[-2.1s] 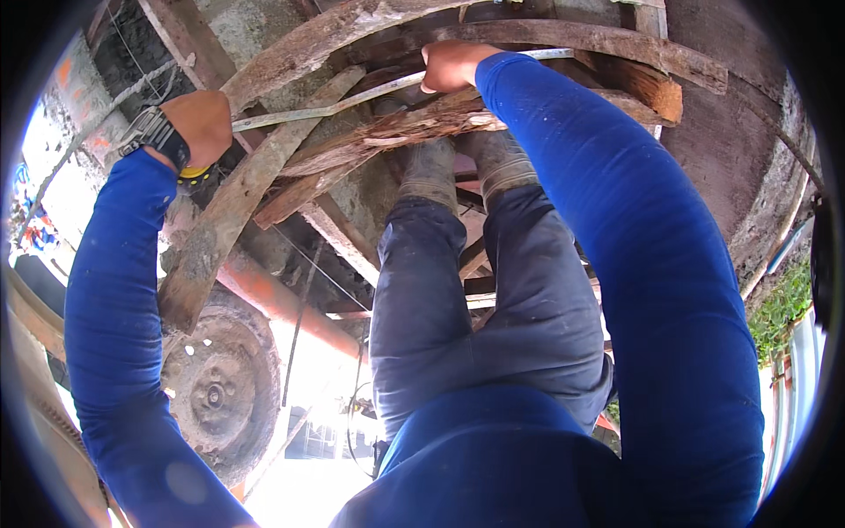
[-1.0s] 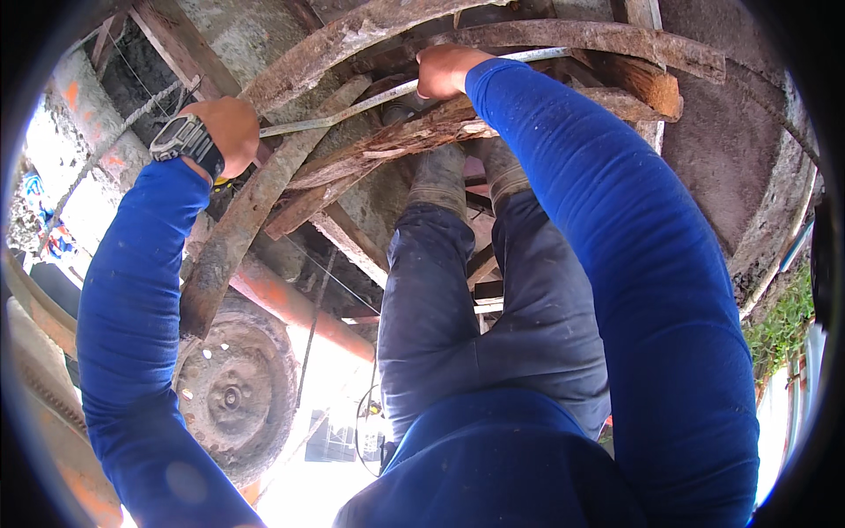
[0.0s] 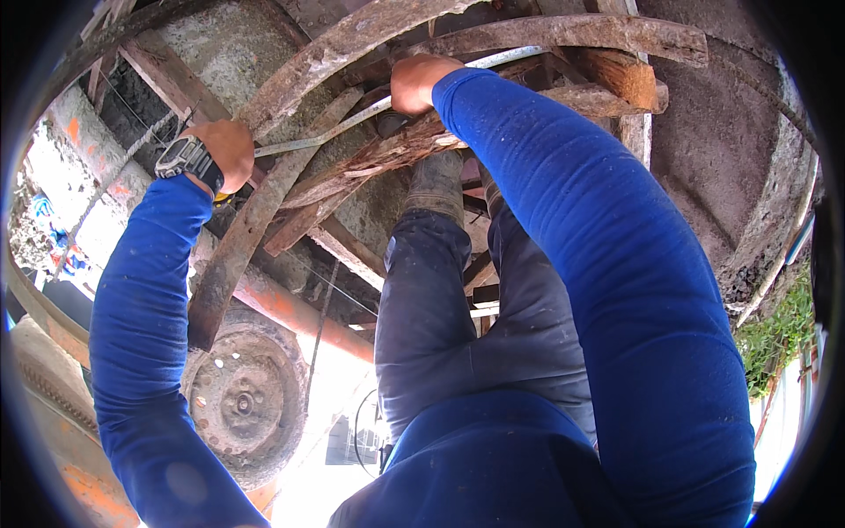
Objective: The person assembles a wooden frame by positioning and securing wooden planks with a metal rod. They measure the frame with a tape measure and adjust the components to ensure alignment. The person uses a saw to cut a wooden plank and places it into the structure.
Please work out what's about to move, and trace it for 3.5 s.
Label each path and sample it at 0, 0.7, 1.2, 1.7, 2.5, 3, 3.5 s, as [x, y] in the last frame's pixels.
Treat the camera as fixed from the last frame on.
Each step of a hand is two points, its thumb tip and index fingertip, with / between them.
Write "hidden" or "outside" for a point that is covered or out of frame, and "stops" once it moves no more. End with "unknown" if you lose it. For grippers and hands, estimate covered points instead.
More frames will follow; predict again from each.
yellow tape measure: [222, 197] [223, 198] [222, 197] [221, 197] [216, 211] [157, 253] [180, 238]
left hand: [229, 156]/[225, 156] [231, 155]/[226, 156] [231, 156]/[224, 155] [231, 155]/[224, 156] [218, 177]/[214, 175] [170, 204]/[166, 210] [206, 174]/[206, 185]
right hand: [405, 97]/[413, 91] [403, 96]/[411, 91] [402, 96]/[412, 91] [403, 96]/[412, 90] [404, 97]/[408, 90] [380, 95]/[385, 90] [401, 16]/[412, 5]

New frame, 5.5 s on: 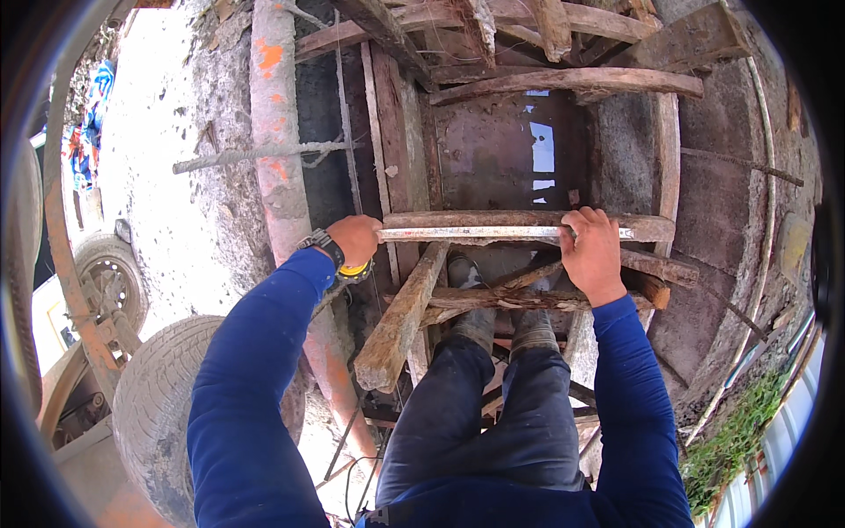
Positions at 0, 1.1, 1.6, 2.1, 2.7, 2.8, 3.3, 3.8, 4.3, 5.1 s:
yellow tape measure: [354, 269] [354, 268] [355, 266] [356, 267] [356, 266] [356, 265] [354, 268] [355, 265] [341, 270] [321, 277]
left hand: [379, 237]/[376, 241] [380, 238]/[378, 240] [376, 235]/[378, 239] [369, 234]/[366, 242] [369, 235]/[367, 243] [369, 236]/[367, 243] [368, 235]/[366, 242] [368, 236]/[368, 243] [362, 240]/[359, 247] [344, 224]/[352, 205]

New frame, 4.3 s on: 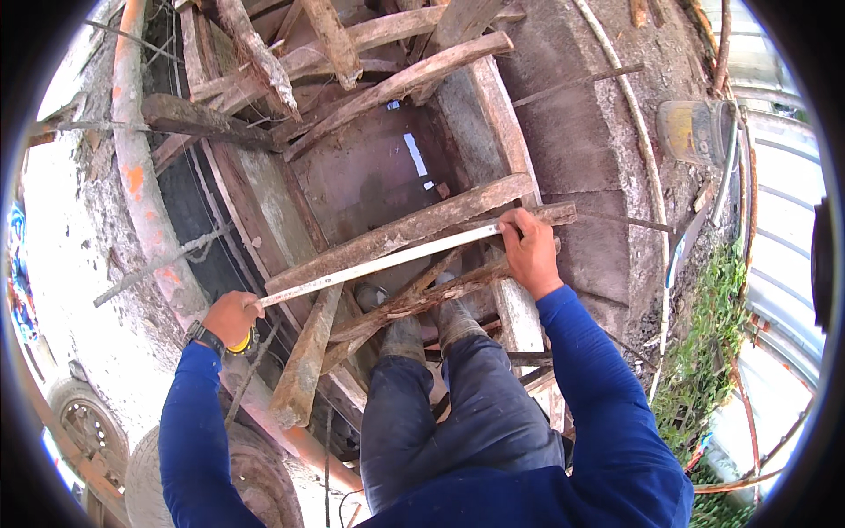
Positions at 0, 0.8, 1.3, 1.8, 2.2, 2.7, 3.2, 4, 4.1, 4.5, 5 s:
yellow tape measure: [242, 342] [219, 353] [168, 350] [162, 372] [584, 263] [736, 153] hidden hidden hidden hidden hidden
weathered wooden plank: [403, 231] [403, 231] [403, 231] [403, 231] [403, 231] [403, 231] [390, 227] [437, 242] [451, 250] [469, 278] [468, 296]
left hand: [255, 310]/[257, 318] [215, 307]/[219, 290] [155, 314]/[156, 318] [173, 337]/[169, 340] [587, 143]/[557, 159] [482, 218]/[477, 193] [411, 243]/[400, 203] [457, 254]/[454, 211] [476, 263]/[476, 213] [519, 293]/[514, 231] [526, 314]/[518, 253]
right hand: [506, 224]/[507, 223] [495, 254]/[494, 235] [472, 319]/[469, 310] [448, 343]/[446, 327] [560, 317]/[609, 184] [737, 156]/[741, 154] [672, 276]/[676, 271] [661, 269]/[664, 271] stops

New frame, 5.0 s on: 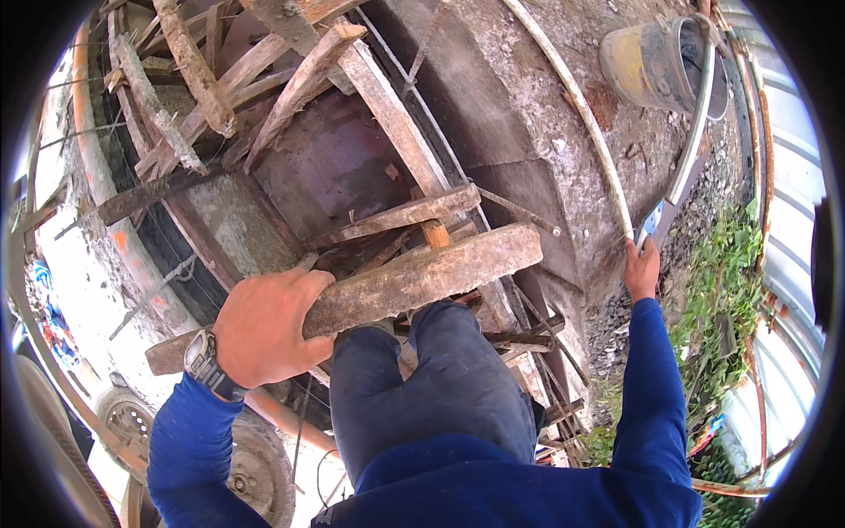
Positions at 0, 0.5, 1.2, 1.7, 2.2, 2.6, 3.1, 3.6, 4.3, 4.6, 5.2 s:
weathered wooden plank: [359, 298] [378, 315] [340, 322] [339, 321] [327, 330] [301, 330] [274, 342] [249, 342] [256, 381] [269, 388] [277, 410]
hand saw with blue handle: [671, 205] [671, 205] [699, 242] [779, 296] [406, 39] [187, 125] [179, 355] [55, 321] [57, 357] [151, 410] [211, 465]
left hand: [319, 343]/[321, 286] [349, 352]/[361, 290] [334, 385]/[309, 346] [334, 392]/[304, 350] [295, 435]/[288, 386] [269, 460]/[255, 409] [242, 473]/[222, 428] [230, 486]/[208, 439] [248, 508]/[229, 469] [270, 513]/[247, 476] outside/[278, 505]
right hand: [630, 241]/[643, 242] [628, 241]/[642, 240] [675, 265]/[672, 263] [697, 333]/[694, 321] [428, 369]/[453, 363] [371, 408]/[381, 398] [326, 452]/[324, 446] [258, 491]/[252, 489] [226, 479]/[215, 473] [266, 475]/[246, 470] [298, 487]/[282, 485]

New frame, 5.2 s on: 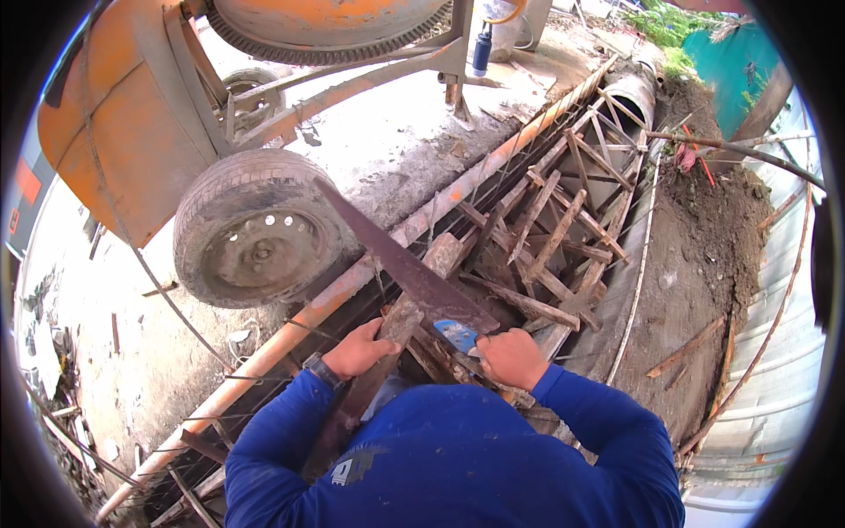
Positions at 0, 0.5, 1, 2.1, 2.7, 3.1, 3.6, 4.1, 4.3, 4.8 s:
weathered wooden plank: [397, 325] [389, 328] [401, 323] [376, 326] [404, 350] [406, 328] [412, 315] [408, 309] [409, 313] [409, 319]
hand saw with blue handle: [416, 277] [464, 223] [472, 240] [438, 223] [484, 266] [527, 238] [442, 285] [482, 257] [453, 278] [542, 231]
left hand: [398, 348]/[400, 328] [387, 356]/[386, 332] [395, 353]/[395, 327] [370, 348]/[381, 340] [407, 385]/[389, 351] [396, 353]/[392, 325] [403, 337]/[401, 311] [395, 333]/[392, 309] [396, 335]/[394, 309] [391, 347]/[394, 313]
right hand: [488, 351]/[493, 343] [484, 342]/[494, 332] [483, 340]/[492, 331] [467, 335]/[477, 321] [501, 372]/[514, 364] [516, 341]/[529, 333] [490, 367]/[496, 359] [497, 356]/[504, 349] [489, 364]/[498, 355] [524, 346]/[540, 343]

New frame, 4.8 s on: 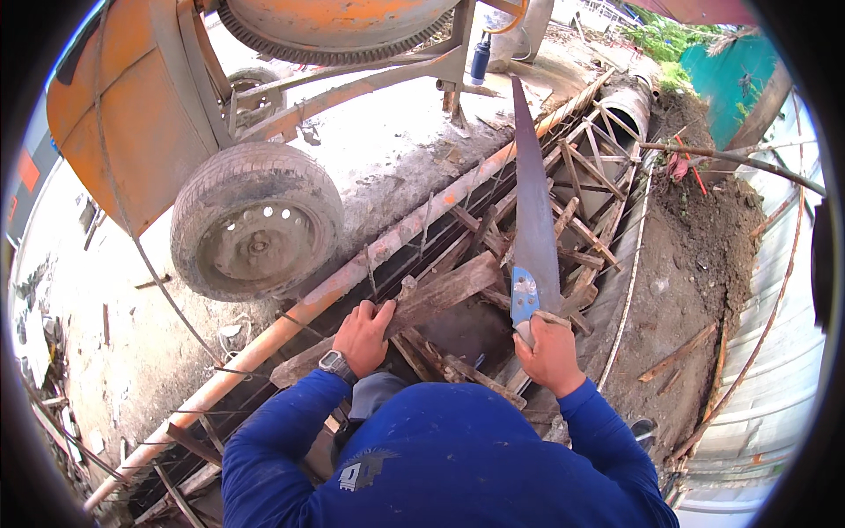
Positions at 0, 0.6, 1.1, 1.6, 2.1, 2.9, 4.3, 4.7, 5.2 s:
weathered wooden plank: [403, 310] [415, 333] [408, 339] [413, 363] [397, 367] [379, 362] [410, 360] [404, 366] [410, 359]
hand saw with blue handle: [533, 224] [544, 232] [520, 310] [484, 355] [472, 358] [480, 359] [463, 353] [454, 348] [446, 346]
left hand: [383, 339]/[388, 304] [405, 354]/[412, 327] [401, 344]/[399, 344] [413, 363]/[403, 359] [417, 360]/[410, 358] [411, 360]/[405, 344] [406, 368]/[403, 353] [413, 371]/[411, 356] [410, 365]/[407, 352]
right hand: [517, 337]/[533, 334] [521, 326]/[533, 321] [512, 361]/[511, 357] [491, 397]/[492, 396] [494, 406]/[494, 405] [497, 394]/[497, 393] [470, 389]/[474, 395] [464, 379]/[468, 385] [456, 377]/[460, 382]

